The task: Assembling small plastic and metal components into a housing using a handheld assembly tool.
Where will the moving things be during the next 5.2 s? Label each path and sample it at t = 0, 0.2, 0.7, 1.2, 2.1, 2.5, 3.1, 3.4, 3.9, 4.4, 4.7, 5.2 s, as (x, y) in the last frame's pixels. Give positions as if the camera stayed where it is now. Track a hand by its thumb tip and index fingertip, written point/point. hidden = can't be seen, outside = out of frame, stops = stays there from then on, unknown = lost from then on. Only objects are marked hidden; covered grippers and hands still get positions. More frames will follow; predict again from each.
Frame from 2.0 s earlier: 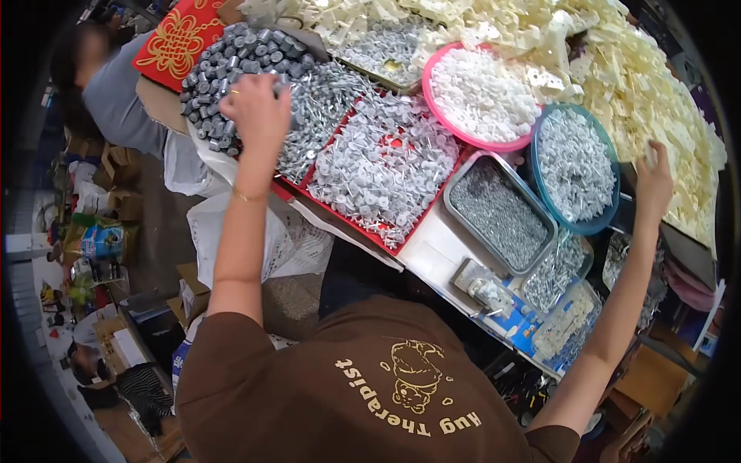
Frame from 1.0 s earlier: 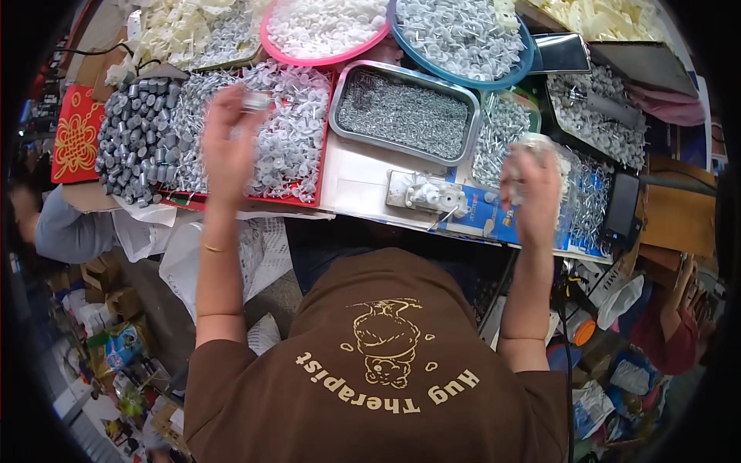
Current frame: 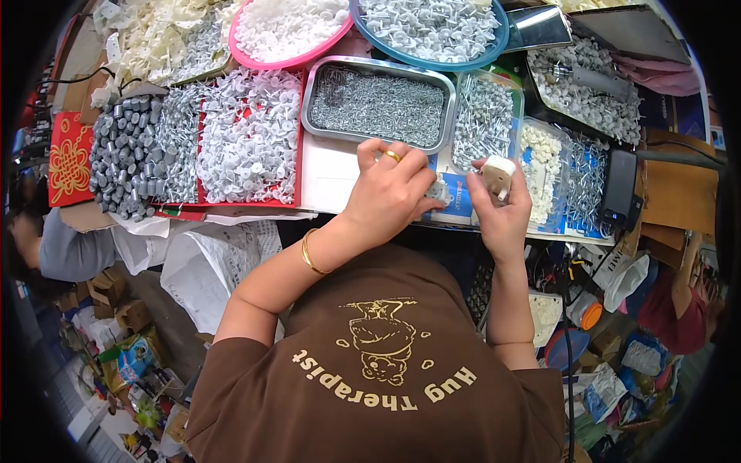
cream plastic housing cover: (497, 177) (480, 176) (414, 184) stops
grey metal flywheel: (380, 174) (413, 191) hidden hidden hidden hidden hidden hidden hidden hidden hidden hidden
left hand: (437, 210)/(432, 176) (428, 218)/(423, 162) (385, 195)/(379, 189) (403, 210)/(396, 171) (400, 213)/(410, 175) (393, 202)/(403, 171) (390, 202)/(399, 176) (404, 202)/(398, 174) (390, 203)/(396, 177) (392, 192)/(397, 156) (377, 117)/(370, 117) (373, 106)/(370, 105)
right hand: (471, 176)/(477, 168) (481, 177)/(483, 171) (412, 204)/(418, 173) (432, 204)/(433, 171) (437, 205)/(433, 174) (434, 205)/(431, 174) (418, 232)/(428, 215) (417, 223)/(426, 217) (534, 177)/(535, 176) (536, 181)/(541, 177) (461, 204)/(467, 197) (446, 132)/(453, 127)

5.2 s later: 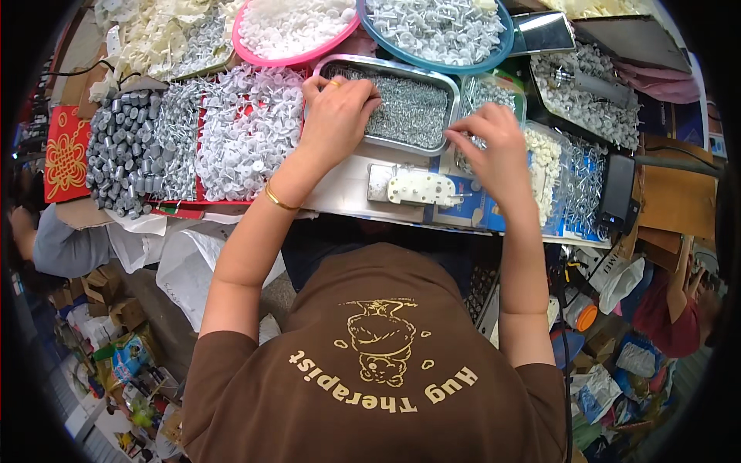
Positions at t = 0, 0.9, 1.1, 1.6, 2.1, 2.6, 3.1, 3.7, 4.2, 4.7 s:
grey electric screwdriver: (600, 88) (600, 88) (600, 88) (600, 88) (600, 88) (600, 88) (600, 88) (600, 88) (611, 89) (652, 118)
left hand: (377, 105)/(375, 104) (384, 118)/(380, 115) (390, 126)/(386, 118) (396, 120)/(388, 119) (384, 102)/(382, 103) (380, 111)/(374, 108) (398, 208)/(385, 202) (375, 168)/(380, 161) (380, 168)/(381, 163) (401, 172)/(410, 168)
right hand: (450, 134)/(458, 128) (435, 163)/(438, 155) (424, 134)/(433, 126) (439, 128)/(447, 128) (454, 139)/(458, 142) (420, 127)/(427, 123) (437, 136)/(443, 131) (471, 165)/(471, 157) (576, 68)/(590, 73) (651, 95)/(643, 94)

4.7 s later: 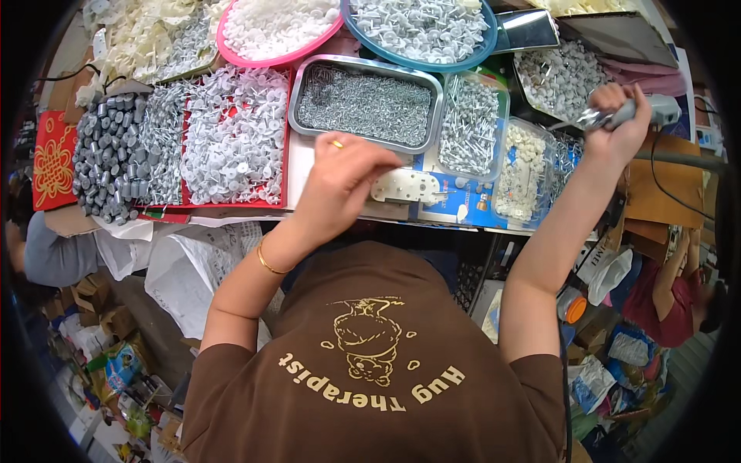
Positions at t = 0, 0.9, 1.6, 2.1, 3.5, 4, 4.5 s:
grey electric screwdriver: (637, 112) (531, 219) (492, 163) (374, 135) (609, 149) (600, 87) (593, 96)
cream plastic housing cover: (405, 186) (430, 189) (420, 189) (405, 191) (403, 187) (202, 252) hidden
cream gearbox housing base: hidden hidden hidden hidden (404, 197) (204, 262) hidden
left hand: (384, 171)/(394, 167) (430, 203)/(435, 179) (417, 205)/(423, 171) (397, 210)/(387, 177) (378, 204)/(390, 170) (180, 258)/(188, 233) (196, 87)/(194, 74)
right hand: (636, 89)/(627, 89) (494, 195)/(480, 171) (487, 146)/(469, 135) (469, 144)/(443, 134) (573, 111)/(535, 88) (617, 104)/(609, 95) (562, 162)/(567, 164)

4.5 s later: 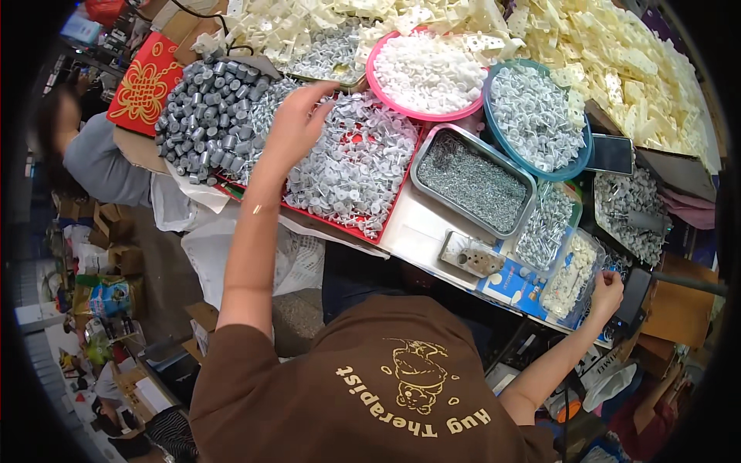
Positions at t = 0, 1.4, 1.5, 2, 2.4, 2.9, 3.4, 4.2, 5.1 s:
thin metal axle: hidden (516, 259) (511, 261) (526, 277) (521, 267) (504, 275) (486, 283) stops
left hand: (332, 100)/(333, 88) (455, 253)/(477, 250) (457, 256)/(475, 251) (463, 272)/(478, 260) (462, 274)/(477, 264) (469, 275)/(476, 266) (461, 262)/(466, 253) (415, 188)/(415, 181) (478, 263)/(481, 260)
right hand: (602, 272)/(606, 275) (521, 258)/(515, 248) (517, 259)/(510, 248) (528, 270)/(522, 261) (523, 263)/(519, 255) (468, 300)/(475, 292) (549, 235)/(554, 237) (496, 261)/(499, 258) (539, 138)/(547, 139)

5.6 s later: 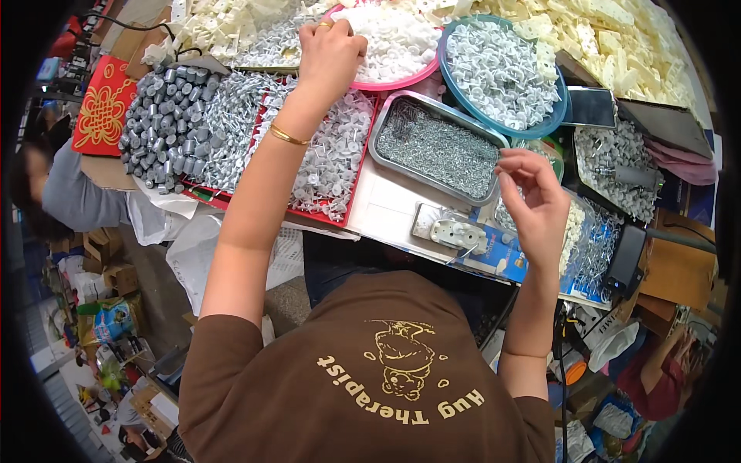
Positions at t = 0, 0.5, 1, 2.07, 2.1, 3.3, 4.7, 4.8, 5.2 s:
white gear on metal shaft: (499, 166) (485, 184) (463, 199) hidden hidden hidden hidden hidden hidden
small white plastic gear: hidden (449, 167) (440, 194) hidden hidden (446, 177) hidden hidden hidden
left hand: (356, 55)/(359, 55) (437, 164)/(446, 157) (424, 186)/(434, 181) (451, 233)/(448, 224) (452, 233)/(449, 224) (435, 176)/(436, 172) (251, 106)/(244, 92) (229, 108)/(223, 97) (221, 109)/(219, 100)
right hand: (506, 174)/(505, 161) (497, 185)/(500, 178) (473, 201)/(477, 195) (440, 143)/(448, 143) (442, 144)/(450, 144) (460, 181)/(454, 173) (481, 214)/(486, 188) (514, 185)/(518, 171) (583, 155)/(589, 156)

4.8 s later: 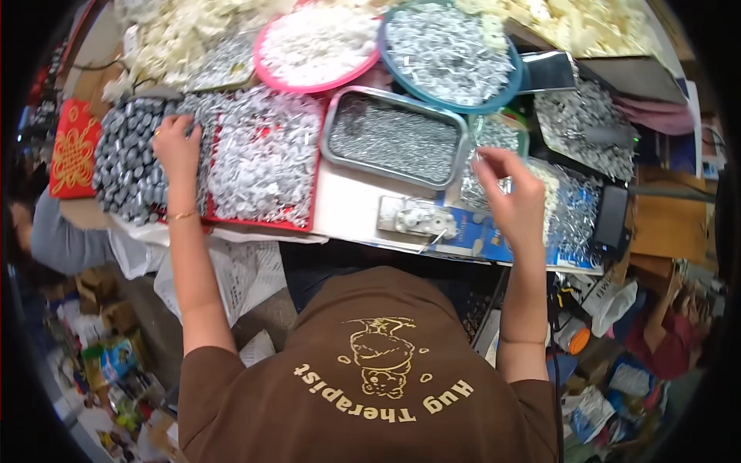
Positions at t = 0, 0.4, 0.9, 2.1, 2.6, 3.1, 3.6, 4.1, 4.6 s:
cream plastic housing cover: hidden hidden hidden hidden (483, 115) (518, 174) (527, 202) (498, 221) (436, 222)
left hand: (195, 126)/(189, 116) (188, 128)/(185, 120) (338, 179)/(346, 169) (400, 229)/(390, 198) (172, 138)/(157, 146) (412, 221)/(411, 192) (445, 240)/(452, 221) (441, 239)/(463, 213) (404, 226)/(403, 217)
right hand: (481, 165)/(483, 150) (555, 127)/(561, 128) (522, 178)/(525, 171) (511, 55)/(519, 41) (495, 144)/(499, 134) (496, 188)/(514, 159) (504, 207)/(522, 177) (513, 224)/(500, 216) (437, 230)/(448, 203)

